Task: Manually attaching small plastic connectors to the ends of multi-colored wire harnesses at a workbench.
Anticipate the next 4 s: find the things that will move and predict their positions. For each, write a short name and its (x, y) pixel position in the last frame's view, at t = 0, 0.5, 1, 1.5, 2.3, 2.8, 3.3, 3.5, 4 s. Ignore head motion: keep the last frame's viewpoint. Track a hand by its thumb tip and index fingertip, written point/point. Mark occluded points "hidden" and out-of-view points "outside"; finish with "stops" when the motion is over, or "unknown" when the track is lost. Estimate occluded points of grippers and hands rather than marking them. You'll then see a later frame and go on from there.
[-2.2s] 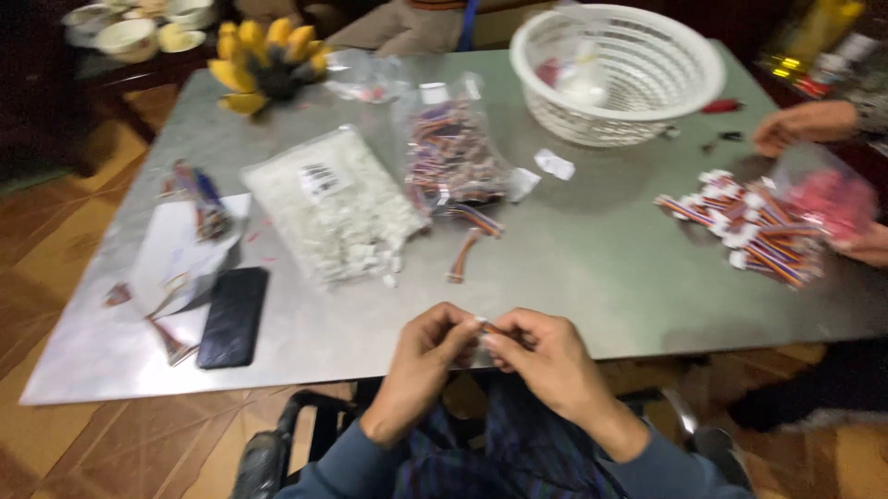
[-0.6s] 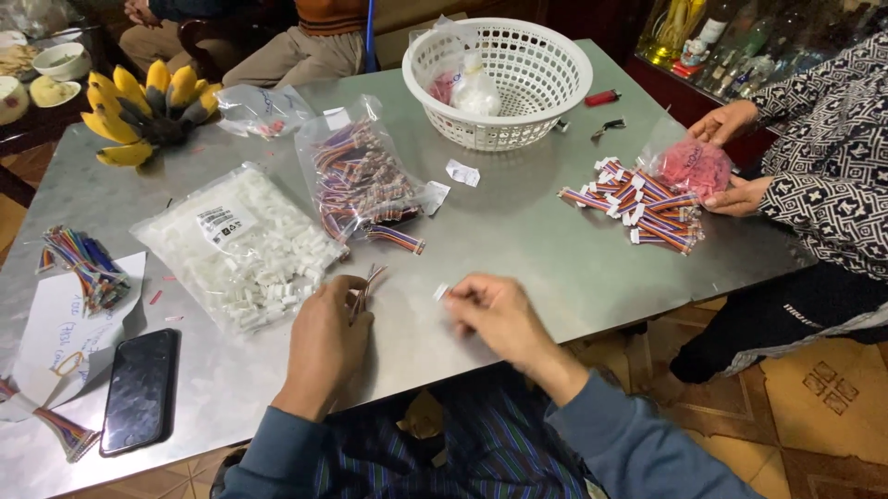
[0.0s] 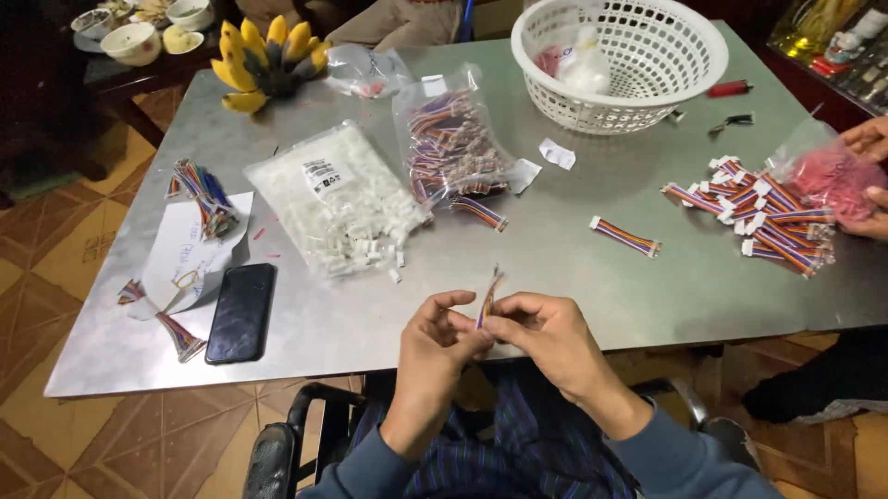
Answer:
multi-colored wire harness: (488, 299) (496, 311) (500, 309) (499, 310) (491, 322) (492, 339) (494, 374) (499, 379) (503, 377)
left hand: (492, 330)/(474, 300) (500, 341)/(486, 305) (500, 337)/(479, 286) (497, 335)/(497, 349) (496, 351)/(490, 365) (496, 371)/(489, 380) (483, 328)/(486, 334) (491, 333)/(483, 342) (486, 330)/(488, 336)
right hand: (486, 322)/(484, 322) (488, 314)/(493, 325) (485, 324)/(499, 339) (489, 322)/(499, 329) (479, 328)/(492, 341) (480, 328)/(495, 343) (474, 339)/(500, 362) (480, 345)/(503, 365) (475, 345)/(488, 362)

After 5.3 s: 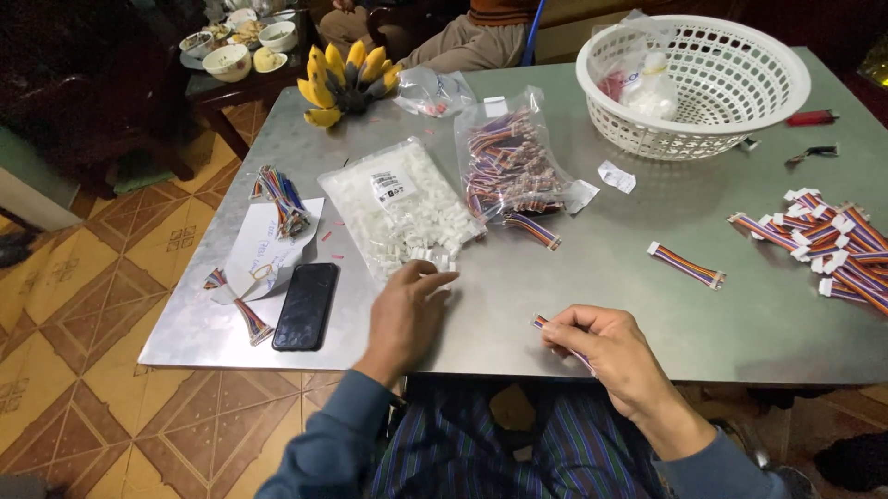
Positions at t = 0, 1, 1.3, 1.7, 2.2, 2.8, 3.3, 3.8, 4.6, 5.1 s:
multi-colored wire harness: (566, 345) (563, 330) (554, 334) (559, 337) (548, 342) (548, 342) (548, 337) (547, 337) (543, 336) (536, 339)
small white plastic connector: hidden (519, 319) (526, 321) (528, 324) (532, 333) (531, 332) (530, 329) (530, 328) (529, 329) (520, 331)
left hand: (448, 293)/(455, 276) (523, 320)/(526, 316) (520, 317)/(535, 307) (523, 320)/(538, 311) (527, 332)/(532, 317) (527, 336)/(536, 321) (526, 334)/(538, 320) (526, 329)/(537, 321) (527, 319)/(528, 337) (520, 313)/(516, 340)
right hand: (544, 329)/(545, 342) (549, 327)/(542, 334) (542, 332)/(535, 340) (542, 333)/(536, 339) (543, 342)/(540, 355) (548, 343)/(537, 351) (546, 343)/(536, 343) (537, 337)/(539, 351) (531, 342)/(532, 352) (523, 338)/(523, 348)

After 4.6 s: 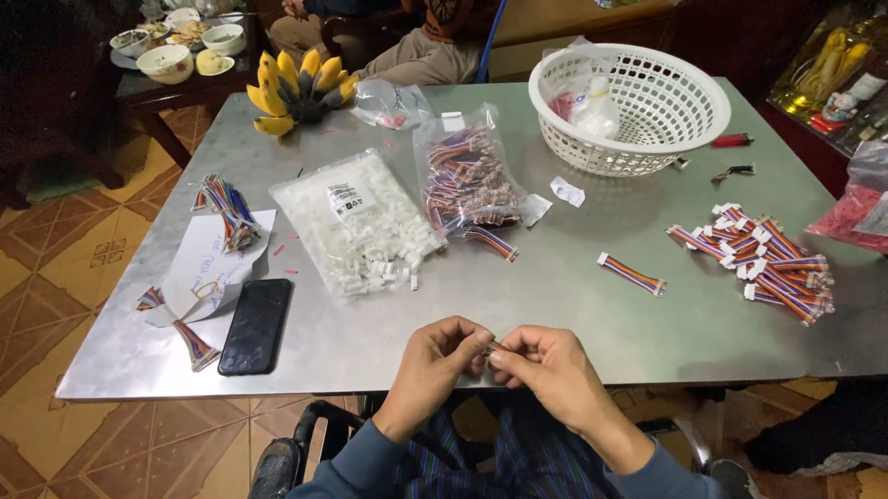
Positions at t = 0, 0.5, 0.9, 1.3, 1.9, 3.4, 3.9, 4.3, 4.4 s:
left hand: (488, 333)/(490, 351) (481, 327)/(478, 355) (481, 325)/(484, 347) (484, 330)/(485, 349) (485, 331)/(476, 357) (477, 324)/(472, 350) (478, 325)/(479, 343) (486, 323)/(485, 350) (488, 323)/(487, 350)
right hand: (492, 355)/(493, 365) (485, 352)/(484, 362) (492, 343)/(488, 351) (494, 346)/(490, 356) (493, 347)/(491, 359) (504, 326)/(489, 347) (488, 349)/(488, 349) (490, 344)/(493, 354) (492, 340)/(495, 354)

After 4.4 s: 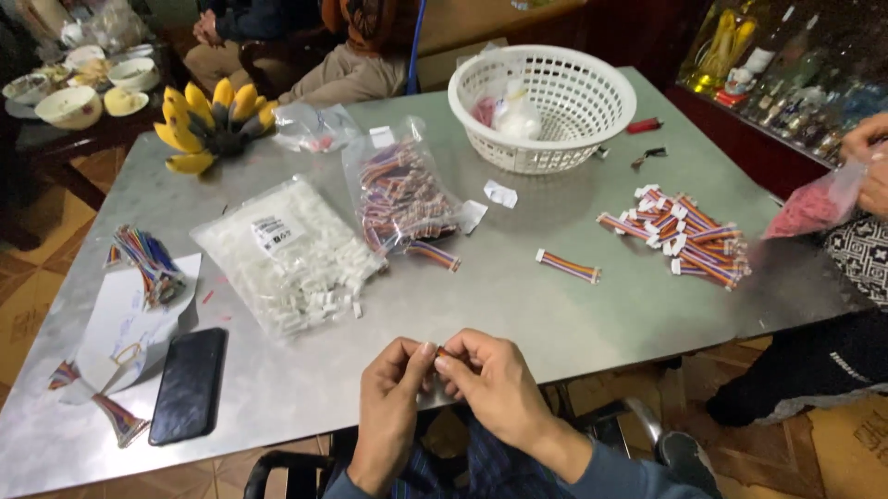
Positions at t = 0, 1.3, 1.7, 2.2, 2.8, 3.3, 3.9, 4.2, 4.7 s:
multi-colored wire harness: (443, 353) (456, 382) (455, 383) (441, 360) (493, 317) (556, 285) (565, 285) stops
multi-colored wire harness: (433, 254) (433, 254) (433, 254) (433, 254) (433, 254) (416, 271) (455, 325) (457, 348) (450, 362)
small white plastic connector: (435, 353) (426, 359) (426, 361) (429, 356) (472, 310) (539, 266) stops
left hand: (431, 344)/(434, 372) (427, 347)/(429, 370) (426, 348)/(430, 369) (426, 348)/(424, 372) (447, 309)/(439, 293) (418, 313)/(418, 307) (453, 351)/(424, 342) (454, 371)/(426, 362) (452, 393)/(423, 382)
right hand: (437, 360)/(442, 375) (438, 357)/(438, 380) (437, 358)/(434, 378) (436, 366)/(440, 372) (477, 320)/(476, 324) (539, 300)/(541, 285) (457, 350)/(454, 337) (444, 372)/(456, 383) (437, 378)/(444, 384)

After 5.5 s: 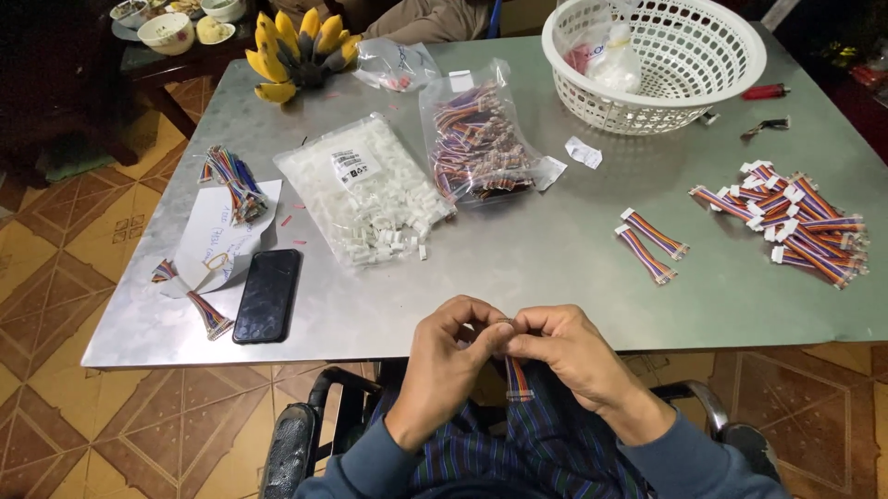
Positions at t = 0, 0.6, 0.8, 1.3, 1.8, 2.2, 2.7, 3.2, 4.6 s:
multi-colored wire harness: (515, 371) (516, 347) (500, 319) (528, 306) (533, 308) (525, 316) (529, 317) (521, 322) (520, 320)
small white plastic connector: hidden hidden hidden hidden (488, 295) (498, 303) (500, 306) (505, 316) (502, 316)
left hand: (509, 325)/(504, 332) (496, 304)/(489, 324) (494, 301)/(487, 319) (427, 252)/(418, 256) (480, 293)/(490, 295) (492, 299)/(505, 292) (495, 302)/(506, 296) (501, 312)/(504, 302) (499, 317)/(504, 309)
right hand: (499, 342)/(508, 357) (494, 325)/(495, 333) (495, 317)/(488, 325) (519, 303)/(516, 316) (520, 307)/(522, 322) (515, 317)/(511, 324) (518, 315)/(515, 324) (524, 323)/(520, 337) (513, 324)/(510, 328)

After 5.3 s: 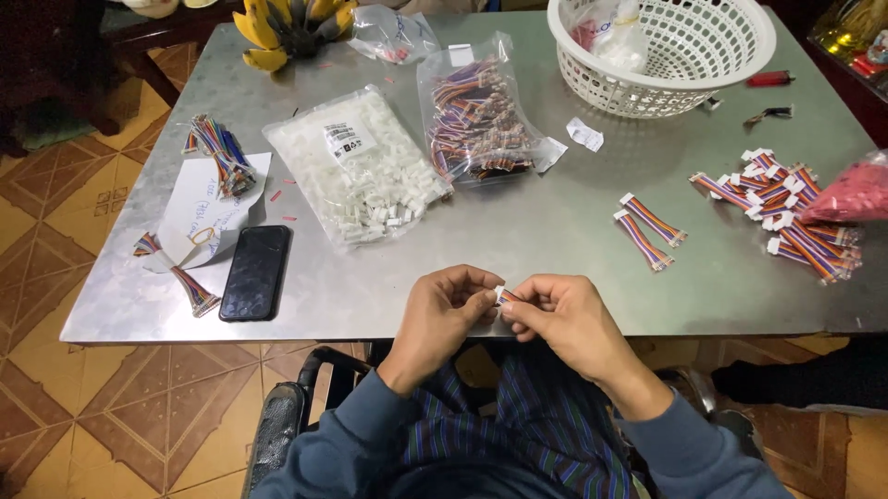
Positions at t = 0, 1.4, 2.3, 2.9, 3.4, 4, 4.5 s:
multi-colored wire harness: (518, 301) (509, 297) (512, 311) (510, 306) (542, 209) (565, 205) (585, 201)
clear bag of wire harnesses: (473, 111) (473, 111) (473, 111) (473, 111) (473, 111) (460, 97) (462, 100)
left hand: (498, 296)/(500, 287) (491, 277)/(494, 297) (489, 275)/(492, 296) (491, 275)/(491, 300) (496, 273)/(492, 288) (495, 270)/(489, 287) (484, 263)/(482, 263)
right hand: (507, 309)/(502, 313) (495, 303)/(494, 304) (502, 297)/(495, 306) (498, 301)/(504, 322) (521, 214)/(530, 208) (482, 146)/(512, 132) (496, 179)/(505, 175)

